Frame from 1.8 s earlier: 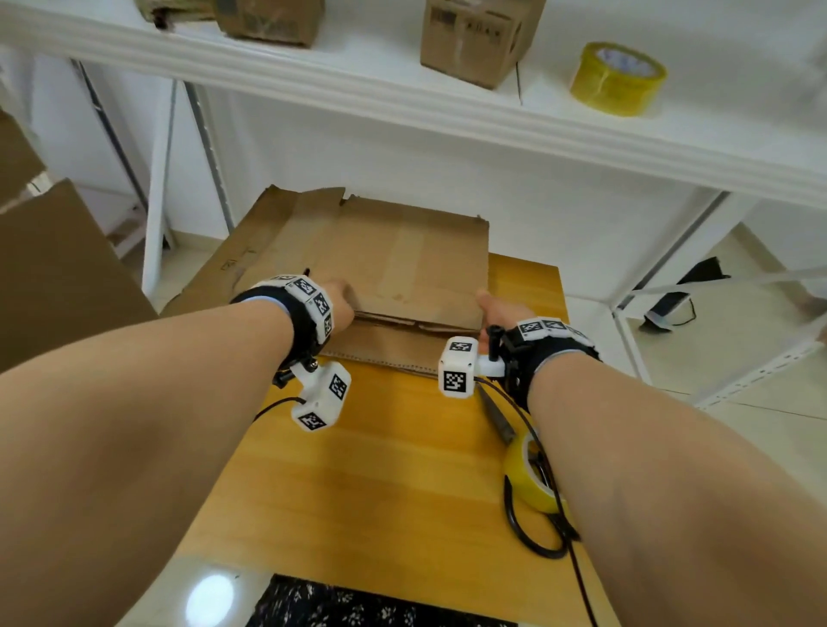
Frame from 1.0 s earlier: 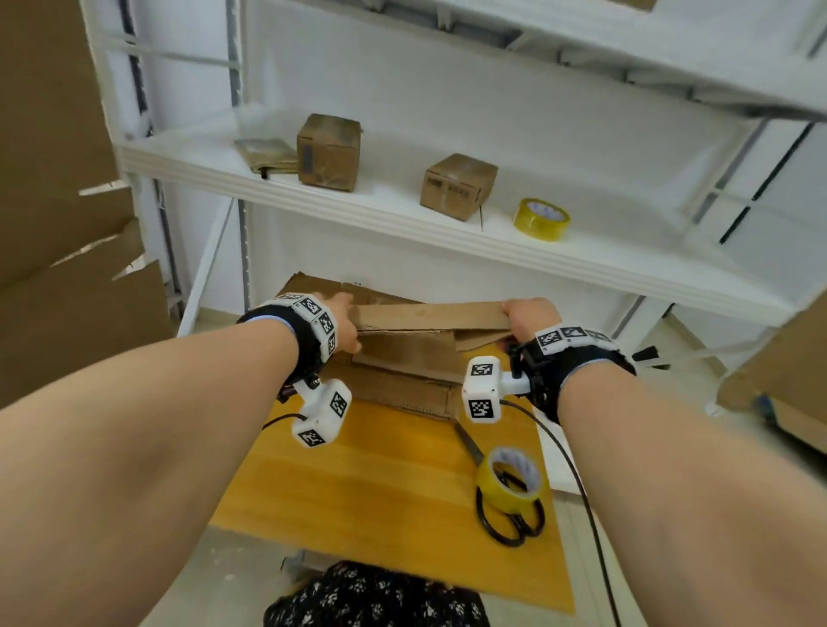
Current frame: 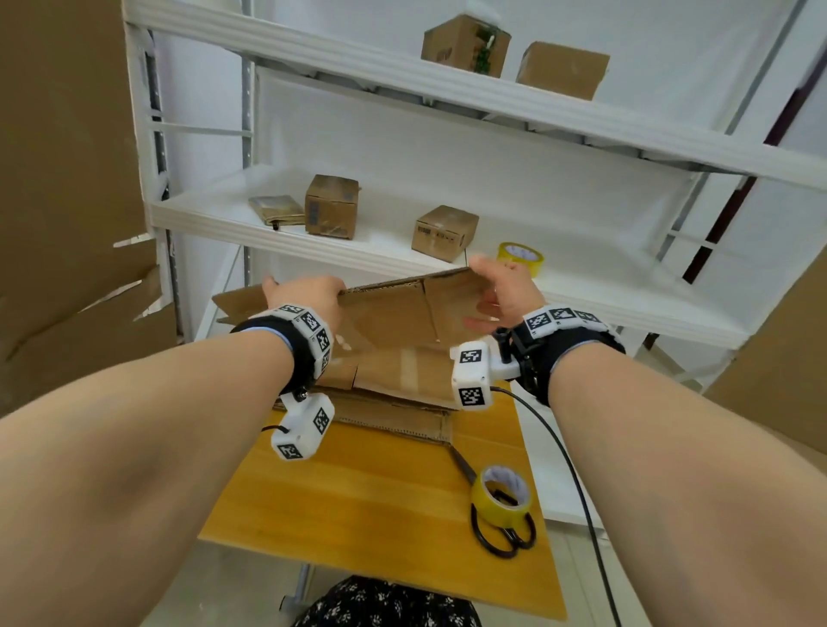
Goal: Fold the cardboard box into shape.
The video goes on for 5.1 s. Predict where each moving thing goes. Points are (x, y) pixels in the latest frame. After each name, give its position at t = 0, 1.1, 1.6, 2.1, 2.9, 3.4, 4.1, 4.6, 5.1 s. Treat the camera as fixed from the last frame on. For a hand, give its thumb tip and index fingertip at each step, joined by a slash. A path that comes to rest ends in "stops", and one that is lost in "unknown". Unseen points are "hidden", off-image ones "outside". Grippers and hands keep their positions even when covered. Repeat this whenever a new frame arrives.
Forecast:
brown cardboard box: (403, 339) (412, 352) (406, 361) (394, 364) (380, 407) (376, 411) (386, 412) stops
left hand: (328, 304)/(342, 304) (382, 397)/(398, 348) (358, 343)/(385, 325) (353, 321)/(285, 310) unknown
right hand: (462, 260)/(479, 274) (466, 359)/(466, 318) (446, 358)/(457, 347) (475, 379)/(472, 346) (488, 349)/(486, 351) (476, 360)/(474, 357) (486, 363)/(486, 368) (456, 335)/(470, 366) (439, 387)/(475, 359)

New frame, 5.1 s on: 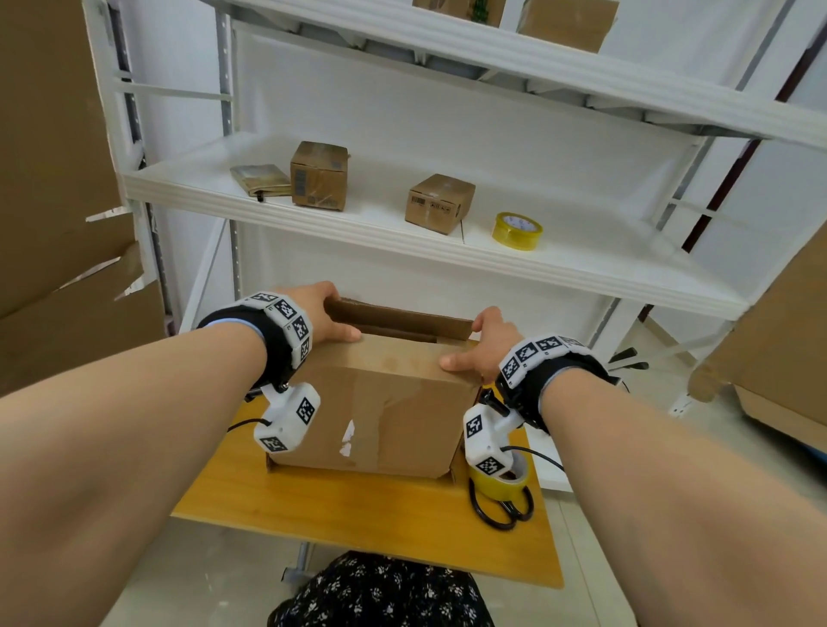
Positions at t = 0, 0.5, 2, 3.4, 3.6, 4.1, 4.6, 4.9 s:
brown cardboard box: (377, 394) (373, 396) (376, 288) (386, 336) (388, 339) (403, 329) (407, 298) (427, 274)
left hand: (361, 333)/(333, 310) (349, 342)/(344, 337) (326, 297)/(307, 308) (306, 272)/(303, 284) (278, 285)/(278, 290) (325, 233)/(345, 262) (348, 258)/(332, 293) (371, 293)/(353, 324)
right hand: (436, 364)/(474, 334) (407, 380)/(439, 347) (427, 307)/(464, 265) (455, 360)/(464, 301) (464, 357)/(465, 301) (459, 341)/(466, 316) (459, 317)/(475, 303) (475, 303)/(501, 289)

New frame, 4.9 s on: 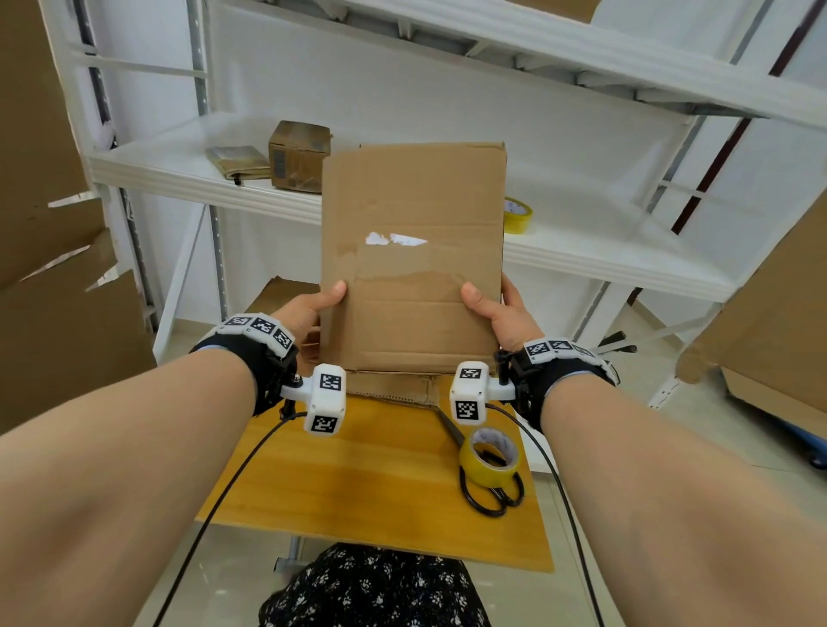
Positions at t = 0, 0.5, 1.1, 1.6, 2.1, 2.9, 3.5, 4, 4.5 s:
brown cardboard box: (412, 259) (407, 274) (383, 321) (368, 336) (350, 380) (362, 391) (354, 388) stops
left hand: (354, 280)/(337, 312) (354, 305)/(355, 307) (293, 268)/(299, 284) (273, 301)/(304, 336) (286, 392)/(282, 433) (339, 349)/(339, 319) (410, 374)/(396, 332) (406, 378)/(404, 335) (426, 381)/(404, 335)
right hand: (463, 288)/(490, 274) (462, 299)/(482, 284) (430, 331)/(444, 313) (408, 358)/(430, 293) (390, 401)/(390, 332) (439, 336)/(446, 331) (447, 346)/(434, 353) (434, 350)/(434, 351) (423, 352)/(425, 340)

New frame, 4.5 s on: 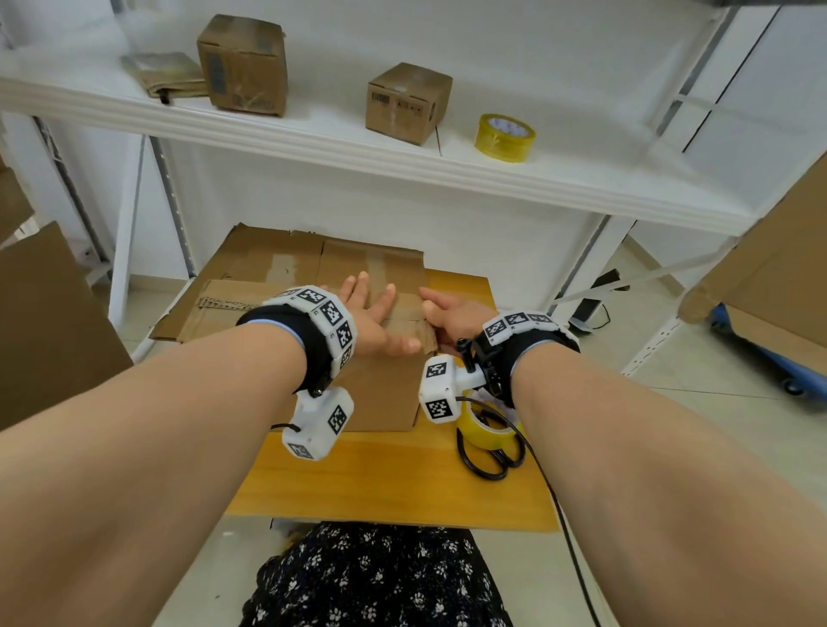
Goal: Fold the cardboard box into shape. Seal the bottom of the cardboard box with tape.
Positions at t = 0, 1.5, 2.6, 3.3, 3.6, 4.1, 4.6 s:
yellow tape roll: (486, 423) (477, 400) (400, 284) (393, 284) (391, 280) (388, 267) (381, 268)
left hand: (417, 344)/(389, 290) (417, 326)/(410, 317) (399, 299)/(392, 288) (399, 314)/(388, 283) (405, 306)/(390, 282) (399, 262)/(385, 265) (364, 293)/(350, 259)
right hand: (412, 309)/(414, 294) (490, 404)/(479, 369) (426, 245)/(424, 239) (381, 233)/(388, 250) (383, 236)/(380, 235) (434, 217)/(428, 219) (421, 245)/(431, 248)

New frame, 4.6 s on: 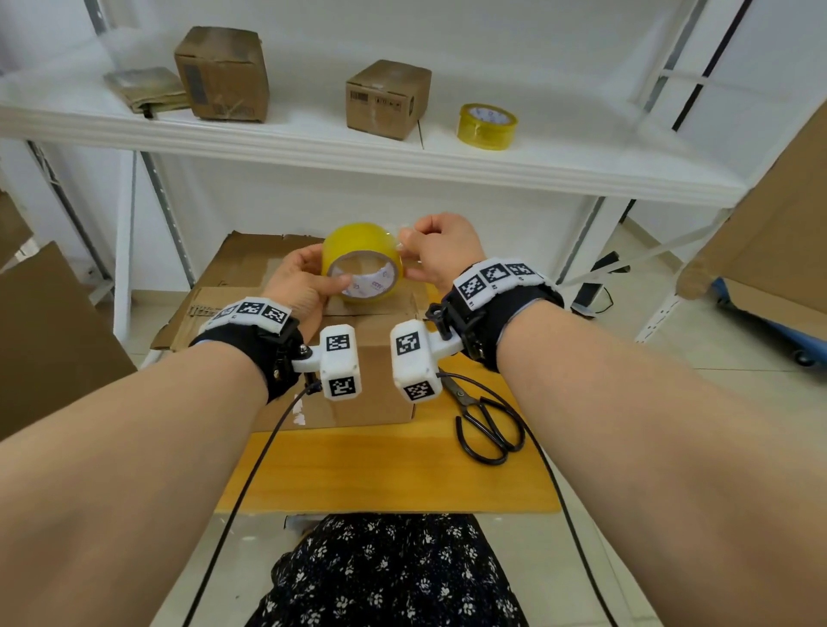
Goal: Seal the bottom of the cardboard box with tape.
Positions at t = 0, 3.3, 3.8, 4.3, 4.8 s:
yellow tape roll: (362, 261) (384, 271) (382, 269) (376, 270) (367, 276)
left hand: (352, 288)/(336, 256) (372, 270)/(360, 274) (378, 262)/(373, 258) (376, 258)/(373, 273) (363, 264)/(364, 279)
right hand: (403, 238)/(412, 239) (461, 331)/(470, 329) unknown

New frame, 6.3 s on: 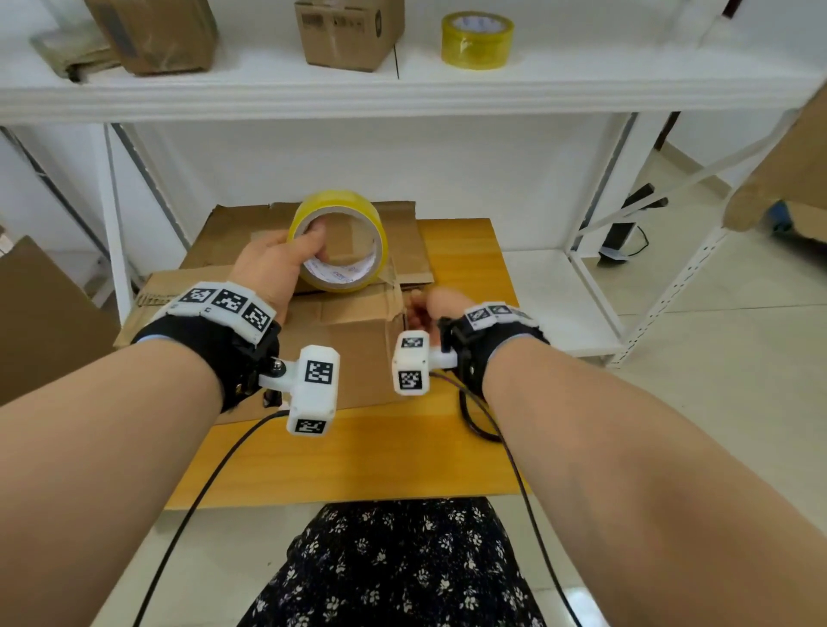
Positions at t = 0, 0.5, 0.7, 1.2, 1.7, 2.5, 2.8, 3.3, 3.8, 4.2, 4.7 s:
yellow tape roll: (339, 242) (338, 241) (337, 240) (339, 241) (340, 243) (310, 242) (266, 250) (264, 249) (264, 253) (276, 253) (262, 251)
left hand: (330, 223)/(330, 253) (329, 223)/(327, 254) (331, 221)/(326, 256) (325, 222)/(321, 257) (324, 223)/(324, 258) (276, 233)/(278, 245) (233, 236)/(232, 243) (233, 259)/(210, 249) (258, 272)/(220, 260) (258, 269)/(224, 266) (232, 266)/(215, 279)
right hand: (409, 301)/(409, 302) (422, 326)/(418, 338) (392, 232)/(386, 272) (408, 241)/(394, 283) (397, 243)/(397, 277) (402, 288)/(404, 274) (404, 292)/(400, 277) (385, 278)/(406, 283) (381, 293)/(380, 282) (360, 273)/(382, 237) (345, 275)/(362, 258)

